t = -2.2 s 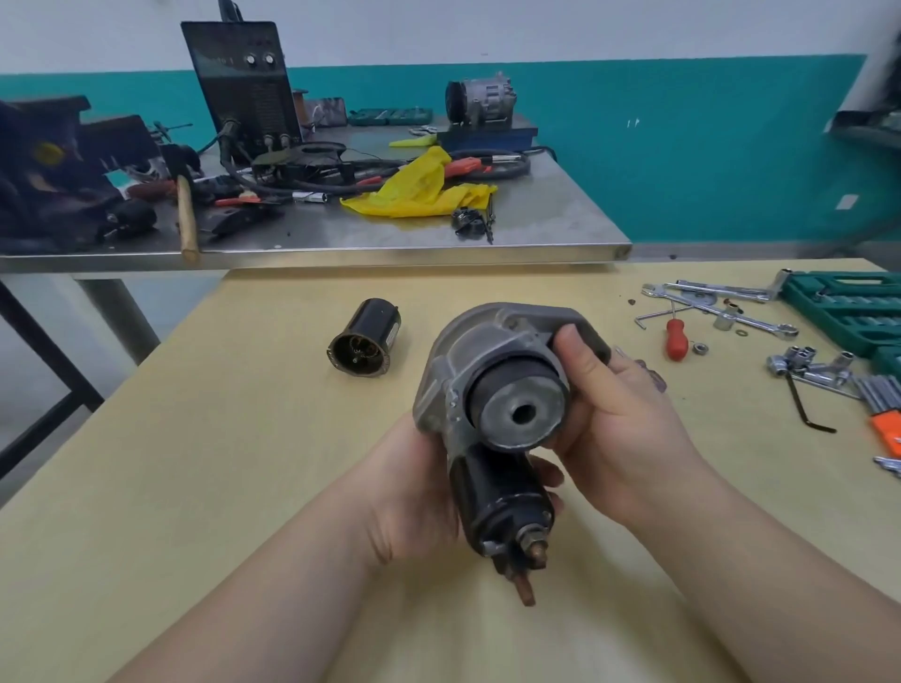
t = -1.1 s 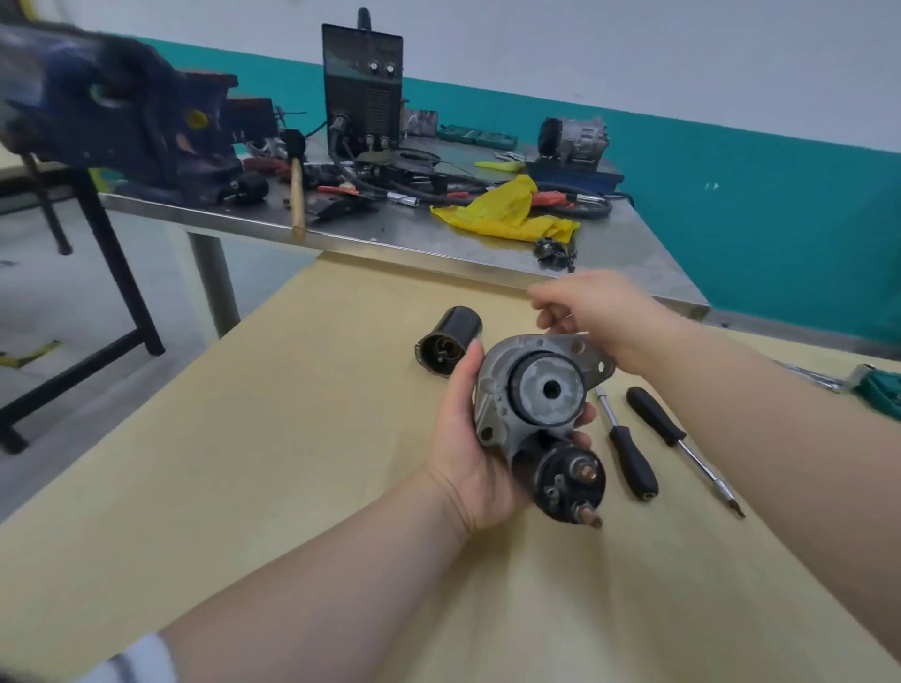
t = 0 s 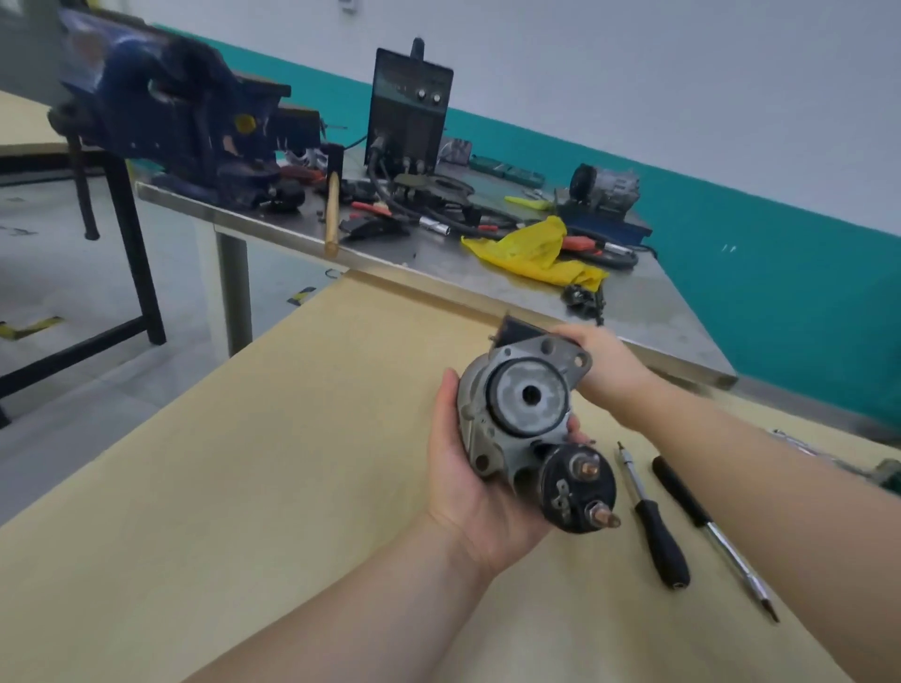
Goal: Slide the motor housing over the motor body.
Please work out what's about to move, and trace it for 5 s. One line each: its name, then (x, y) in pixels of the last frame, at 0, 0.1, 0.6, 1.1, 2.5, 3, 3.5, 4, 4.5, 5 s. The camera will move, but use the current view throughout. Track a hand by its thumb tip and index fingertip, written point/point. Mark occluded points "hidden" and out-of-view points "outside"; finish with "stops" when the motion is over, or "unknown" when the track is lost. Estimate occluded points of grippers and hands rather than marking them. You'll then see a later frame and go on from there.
grey starter end cover with black solenoid: (529, 423) (529, 427) (604, 482) (608, 504) (607, 512) (601, 530) (588, 526) stops
black cylindrical motor housing: (518, 332) (588, 347) (750, 493) (724, 529) (730, 514) (709, 523) (690, 514) (699, 515) stops
left hand: (465, 366)/(561, 385) (462, 367)/(554, 385) (586, 432)/(627, 438) (600, 454)/(621, 456) (636, 458)/(639, 460) (620, 449)/(647, 474) (601, 444)/(637, 473) (609, 446)/(636, 469) stops
right hand: (538, 376)/(528, 356) (570, 380)/(572, 365) (774, 529)/(699, 468) (751, 593)/(687, 481) (747, 526)/(750, 459) (736, 514)/(731, 467) (715, 546)/(720, 475) stops

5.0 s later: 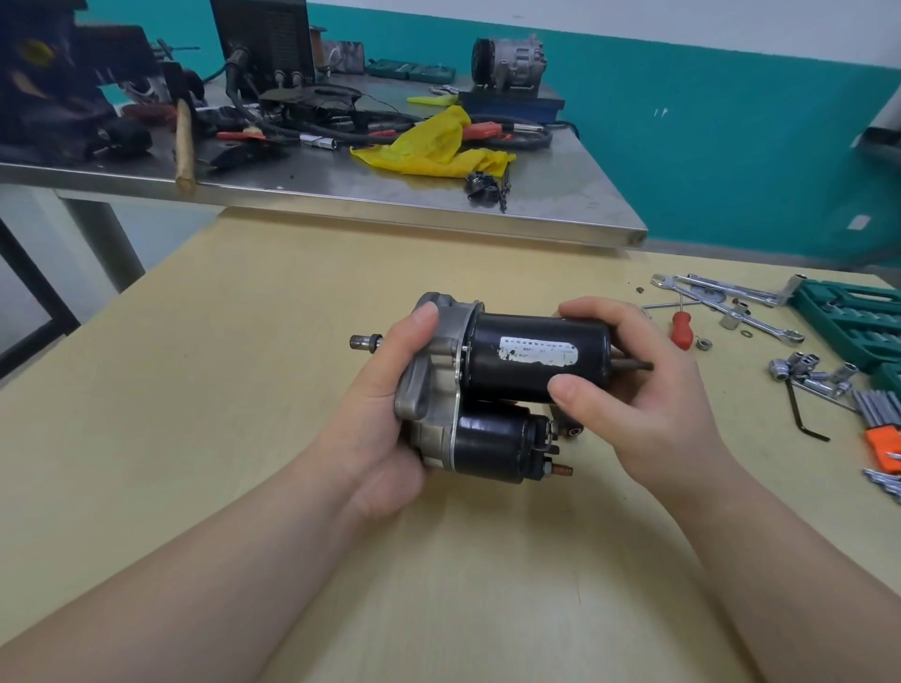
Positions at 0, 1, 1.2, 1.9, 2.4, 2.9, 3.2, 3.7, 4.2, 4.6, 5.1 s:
grey starter end cover with black solenoid: (441, 390) (428, 391) (425, 394) (423, 374) (442, 381) (462, 375) (461, 374) (460, 373) (459, 373) (463, 373) (466, 369)
black cylindrical motor housing: (538, 358) (523, 364) (523, 366) (517, 402) (530, 401) (549, 392) (547, 394) (547, 392) (550, 392) stops
left hand: (444, 309)/(490, 331) (441, 314)/(487, 333) (443, 316)/(496, 337) (433, 310)/(446, 287) (438, 327)/(464, 295) (448, 361)/(460, 337) (430, 361)/(449, 343) (430, 362)/(448, 340) (414, 322)/(408, 366) (406, 330)/(405, 364) (428, 327)/(451, 327)
right hand: (560, 380)/(566, 307) (540, 400)/(550, 313) (542, 399)/(555, 307) (499, 459)/(501, 343) (504, 453)/(501, 349) (537, 444)/(527, 344) (535, 447)/(531, 348) (530, 449)/(528, 344) (533, 449)/(530, 341) (536, 448)/(532, 338) (543, 443)/(533, 343)

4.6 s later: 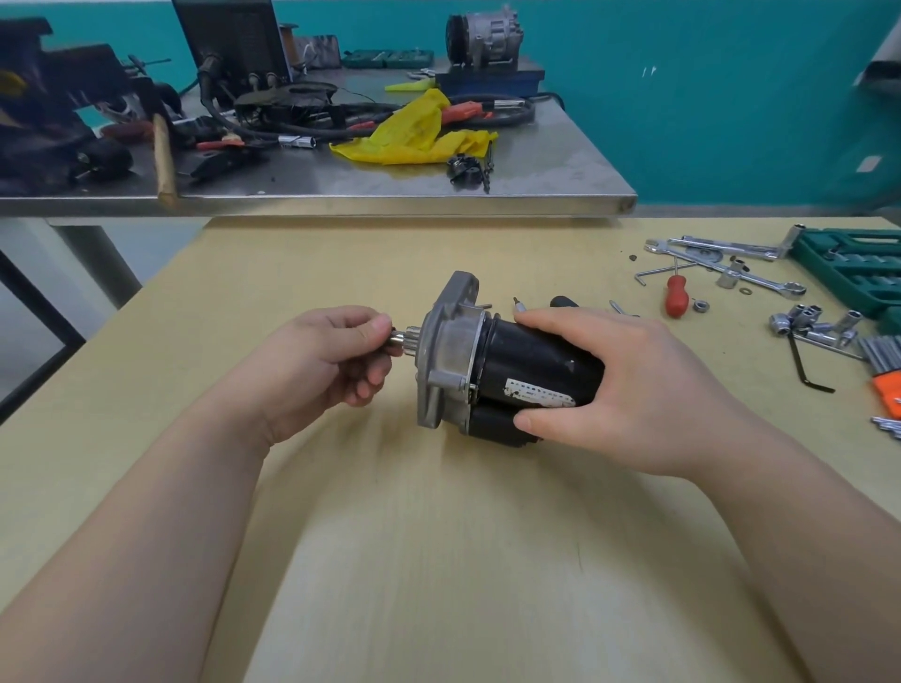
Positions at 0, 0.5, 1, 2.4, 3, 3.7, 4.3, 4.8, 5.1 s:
grey starter end cover with black solenoid: (450, 359) (452, 355) (449, 358) (438, 378) (445, 382) (449, 389) (445, 370) (442, 379) (444, 401)
left hand: (389, 322)/(392, 356) (408, 317)/(434, 315) (426, 385)/(441, 292) (415, 381)/(438, 316) (422, 386)/(440, 318) (435, 372)/(446, 322) (412, 359)/(423, 342) (408, 335)/(423, 365) (415, 347)/(421, 374)
right hand: (524, 427)/(513, 318) (531, 421)/(515, 322) (537, 419)/(518, 333) (509, 422)/(500, 345) (509, 417)/(505, 350) (515, 407)/(508, 355) (514, 427)/(515, 323) (515, 424)/(512, 337) (516, 433)/(510, 349)

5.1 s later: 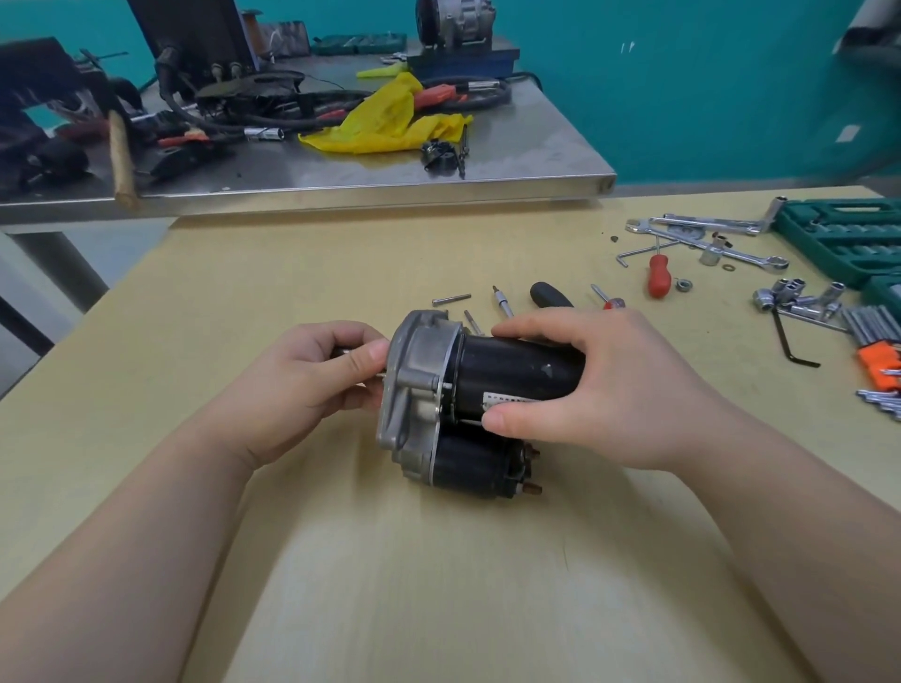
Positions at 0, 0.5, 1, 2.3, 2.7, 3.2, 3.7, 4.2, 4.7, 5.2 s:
grey starter end cover with black solenoid: (421, 399) (421, 387) (422, 377) (419, 378) (422, 381) (419, 380) (412, 376) stops
black cylindrical motor housing: (517, 377) (516, 372) (519, 371) (521, 380) (523, 381) (520, 383) (509, 390) (501, 395) (495, 386) (490, 375)
left hand: (388, 344)/(397, 372) (380, 337)/(403, 363) (399, 392)/(396, 319) (387, 408)/(411, 289) (399, 410)/(413, 292) (396, 408)/(417, 295) (378, 395)/(410, 291) (376, 398)/(412, 295) (398, 394)/(418, 290) (403, 315)/(458, 321)
right hand: (493, 431)/(485, 342) (490, 418)/(486, 339) (494, 426)/(486, 318) (496, 425)/(488, 343) (498, 424)/(488, 345) (491, 428)/(487, 353) (475, 434)/(481, 354) (470, 431)/(496, 374) (461, 424)/(485, 361) (463, 377)/(474, 332)

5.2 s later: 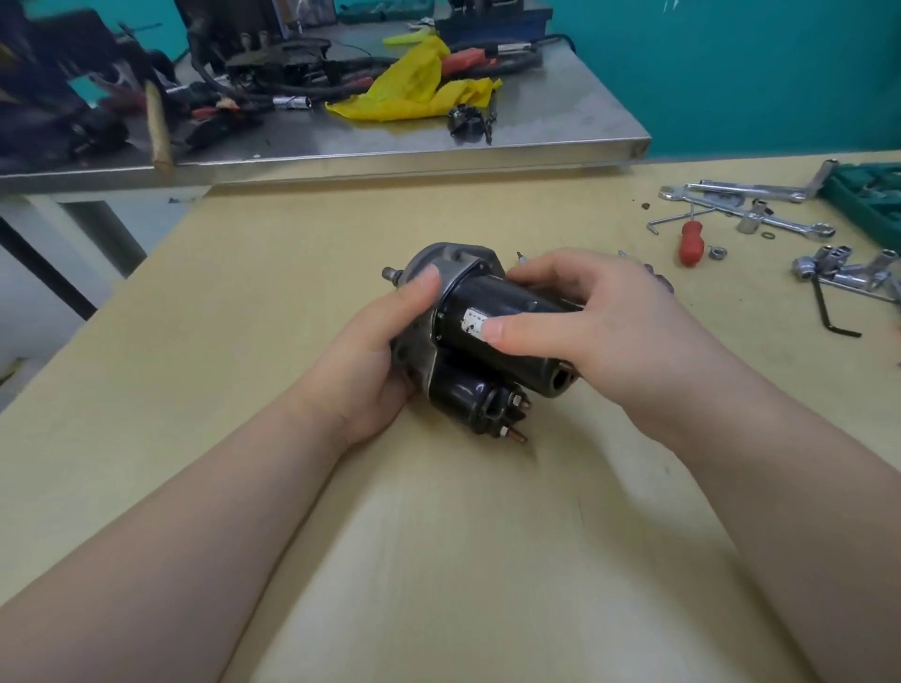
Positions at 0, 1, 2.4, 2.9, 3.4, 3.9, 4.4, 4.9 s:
grey starter end cover with black solenoid: (434, 331) (375, 295) (394, 331) (391, 298) (421, 278) (501, 267) (517, 241) (608, 198)
black cylindrical motor housing: (510, 327) (342, 205) (421, 253) (469, 309) (462, 355) (482, 367) (523, 327) (589, 297)
left hand: (426, 271)/(479, 280) (334, 240)/(432, 246) (335, 275)/(397, 272) (407, 282)/(440, 267) (437, 354)/(438, 236) (504, 350)/(493, 238) (451, 178)/(436, 112) (461, 284)/(452, 269)
right hand: (483, 326)/(495, 286) (463, 199)/(449, 174) (434, 266)/(436, 285) (464, 275)/(429, 270) (416, 412)/(432, 336) (438, 361)/(439, 283) (478, 327)/(493, 285) (544, 263)/(574, 213)

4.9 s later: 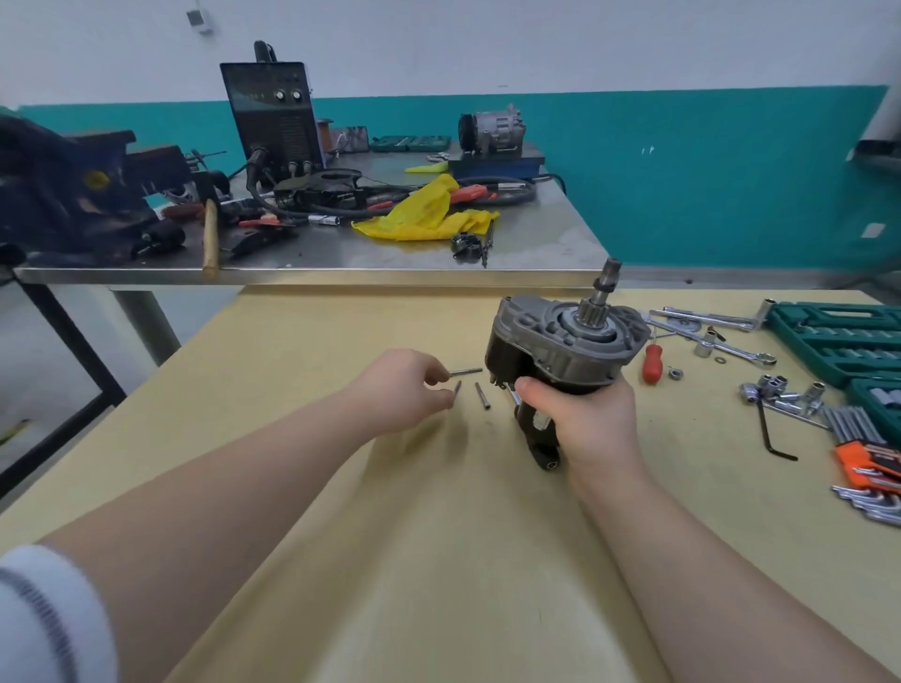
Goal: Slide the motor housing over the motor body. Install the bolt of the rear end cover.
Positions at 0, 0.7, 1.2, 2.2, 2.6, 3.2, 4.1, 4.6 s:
grey starter end cover with black solenoid: (566, 338) (507, 369) (467, 394) (474, 401) (466, 400) (473, 415) (471, 403) (446, 381)
black cylindrical motor housing: (552, 415) (503, 445) (474, 467) (476, 472) (475, 471) (475, 469) (475, 469) (462, 450)
thin steel bolt: (456, 390) (410, 417) (365, 346) (444, 383) (470, 367) hidden hidden hidden
left hand: (450, 391)/(444, 376) (383, 412)/(387, 420) (344, 324)/(359, 308) (446, 399)/(443, 362) (484, 356)/(476, 327) (535, 382)/(538, 374) (513, 367)/(559, 308) (448, 436)/(442, 364)
right hand: (515, 385)/(540, 346) (464, 431)/(478, 382) (438, 463)/(444, 417) (436, 464)/(442, 407) (433, 463)/(445, 411) (437, 463)/(454, 426) (440, 462)/(451, 419) (426, 451)/(432, 381)

